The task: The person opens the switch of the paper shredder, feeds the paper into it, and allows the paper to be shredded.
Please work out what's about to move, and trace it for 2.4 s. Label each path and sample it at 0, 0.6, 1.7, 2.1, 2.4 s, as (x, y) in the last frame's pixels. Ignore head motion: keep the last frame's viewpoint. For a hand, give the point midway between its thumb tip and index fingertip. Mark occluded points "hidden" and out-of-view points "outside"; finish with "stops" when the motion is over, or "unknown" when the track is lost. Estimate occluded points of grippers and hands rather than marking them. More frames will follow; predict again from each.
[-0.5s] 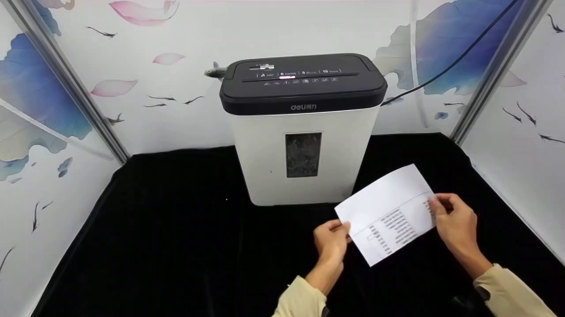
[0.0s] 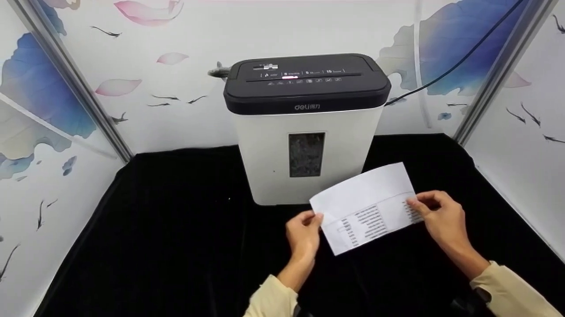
white printed paper sheet: (365, 209) (340, 201) (314, 174) (306, 152) (300, 127)
left hand: (323, 214) (296, 202) (265, 167) (256, 148) (246, 123)
right hand: (414, 200) (390, 199) (370, 181) (366, 160) (362, 136)

